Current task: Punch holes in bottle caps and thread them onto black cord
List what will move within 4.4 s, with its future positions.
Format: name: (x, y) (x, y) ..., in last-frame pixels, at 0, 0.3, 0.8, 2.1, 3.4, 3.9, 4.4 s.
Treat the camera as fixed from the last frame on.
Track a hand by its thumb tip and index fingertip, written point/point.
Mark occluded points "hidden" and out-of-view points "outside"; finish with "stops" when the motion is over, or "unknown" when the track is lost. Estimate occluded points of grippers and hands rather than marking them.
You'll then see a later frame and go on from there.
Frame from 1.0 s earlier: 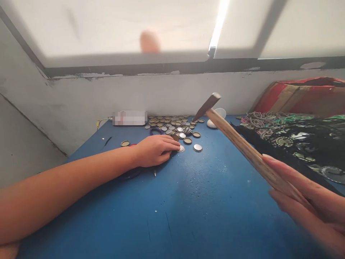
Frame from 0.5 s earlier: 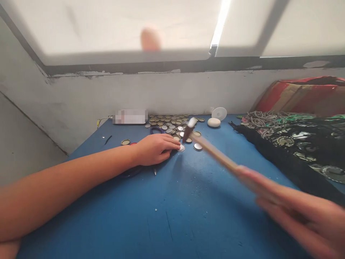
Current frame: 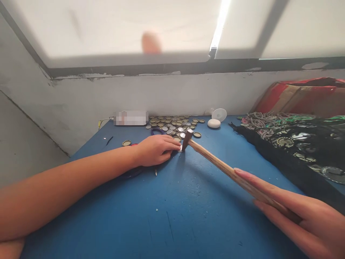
wooden-handled hammer: (229, 171) (234, 166) hidden (240, 174) hidden (115, 128) (124, 134)
flattened bottle cap: (180, 149) (181, 149) (180, 149) (184, 178) (183, 184) stops
left hand: (170, 151)/(183, 151) (170, 151)/(183, 150) (176, 153)/(182, 152) (183, 184)/(184, 174) (188, 160)/(195, 156) (118, 104)/(123, 98) (131, 113)/(137, 109)
right hand: (261, 206)/(239, 175) (263, 200)/(249, 171) unknown

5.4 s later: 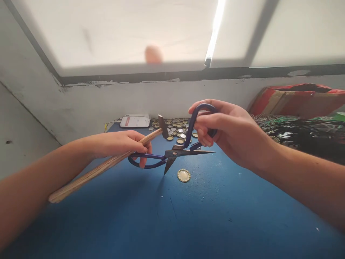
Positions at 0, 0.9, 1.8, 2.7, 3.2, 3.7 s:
wooden-handled hammer: (119, 158) (125, 161) (125, 162) (104, 150) (135, 166) (141, 168)
blue-handled scissors: (174, 153) (190, 159) (187, 160) (208, 166) (222, 173) (222, 171)
left hand: (147, 151)/(150, 156) (159, 153)/(162, 156) (159, 157)/(163, 159) (123, 154)/(124, 169) (129, 180)/(133, 167) (133, 184)/(131, 187)
right hand: (197, 119)/(194, 116) (225, 106)/(219, 116) (224, 108)/(217, 118) (218, 99)/(207, 104) (209, 100)/(199, 104) (208, 98)/(197, 103)

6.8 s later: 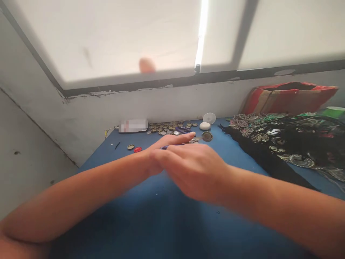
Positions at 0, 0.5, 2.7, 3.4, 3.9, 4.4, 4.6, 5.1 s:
blue-handled scissors: (175, 144) (164, 126) (167, 135) (165, 149) (167, 141) (160, 130) stops
flattened bottle cap: (207, 137) (190, 114) (188, 136) (189, 130) (198, 115) (188, 129) (187, 129) (186, 132)
left hand: (196, 134)/(198, 149) (172, 129)/(171, 127) (174, 136)/(167, 139) (180, 136)/(168, 152) (178, 126)/(173, 142) (168, 133)/(154, 134) (167, 133)/(152, 134) (171, 134)/(156, 136)

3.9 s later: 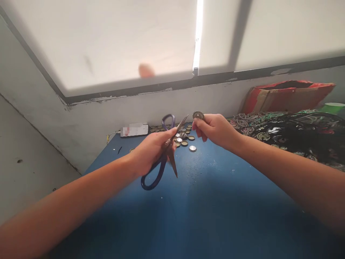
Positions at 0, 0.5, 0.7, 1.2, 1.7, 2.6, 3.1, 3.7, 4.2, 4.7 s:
blue-handled scissors: (168, 144) (161, 133) (161, 134) (163, 136) (163, 135) (163, 135) (166, 136) (163, 136) (161, 141) (163, 158)
flattened bottle cap: (198, 117) (188, 131) (187, 131) (186, 134) (187, 133) (187, 135) (185, 138) (185, 135) (186, 135) (191, 132)
left hand: (179, 129)/(174, 144) (169, 136)/(156, 138) (169, 136)/(154, 137) (172, 136)/(158, 139) (172, 138)/(156, 139) (172, 140)/(156, 138) (173, 140)/(156, 137) (173, 139)/(156, 140) (176, 136)/(161, 146) (183, 139)/(167, 157)
right hand: (196, 121)/(196, 132) (186, 135)/(188, 147) (185, 136)/(187, 149) (184, 134)/(193, 148) (190, 141)/(190, 147) (196, 144)/(195, 151) (184, 142)/(193, 154) (184, 138)/(190, 150) (183, 137)/(189, 148) (189, 136)/(191, 142)

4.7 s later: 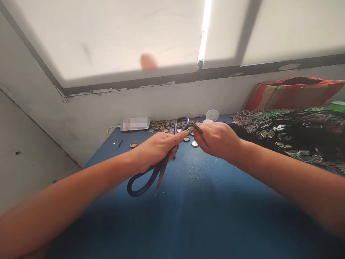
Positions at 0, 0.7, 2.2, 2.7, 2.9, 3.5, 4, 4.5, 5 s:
blue-handled scissors: (167, 153) (164, 130) (163, 129) (171, 134) (170, 135) (172, 134) (168, 133) (166, 133) (165, 129)
flattened bottle cap: (196, 127) (196, 119) (190, 128) (190, 134) (189, 135) (190, 133) (189, 134) (193, 121) (190, 123)
left hand: (189, 133)/(171, 152) (180, 128)/(162, 137) (174, 132)/(155, 132) (176, 139)/(162, 137) (177, 140)/(162, 139) (177, 138)/(163, 137) (177, 136)/(165, 137) (183, 123)/(167, 137) (181, 126)/(161, 133)
right hand: (193, 131)/(195, 137) (193, 123)/(196, 135) (187, 132)/(190, 147) (191, 141)/(198, 154) (184, 143)/(196, 153) (189, 139)/(195, 152) (182, 143)/(191, 148) (190, 124)/(199, 136) (188, 126)/(199, 138)

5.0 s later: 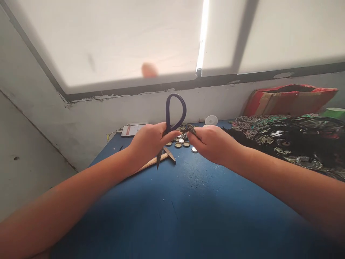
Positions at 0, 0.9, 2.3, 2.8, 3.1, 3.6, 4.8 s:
blue-handled scissors: (165, 135) (171, 154) (183, 177) (194, 208) (190, 201) (156, 135) (177, 150)
flattened bottle cap: (190, 130) (201, 124) (215, 160) (244, 200) (242, 196) (195, 131) (183, 180)
left hand: (181, 132)/(162, 140) (192, 130)/(179, 151) (200, 155)/(173, 185) (228, 196)/(185, 213) (224, 190)/(187, 205) (165, 115)/(164, 133) (186, 147)/(180, 152)
right hand: (188, 133)/(199, 145) (198, 127)/(201, 131) (207, 149)/(190, 147) (209, 178)/(188, 171) (210, 175)/(191, 166) (191, 135)/(196, 153) (189, 183)/(185, 176)

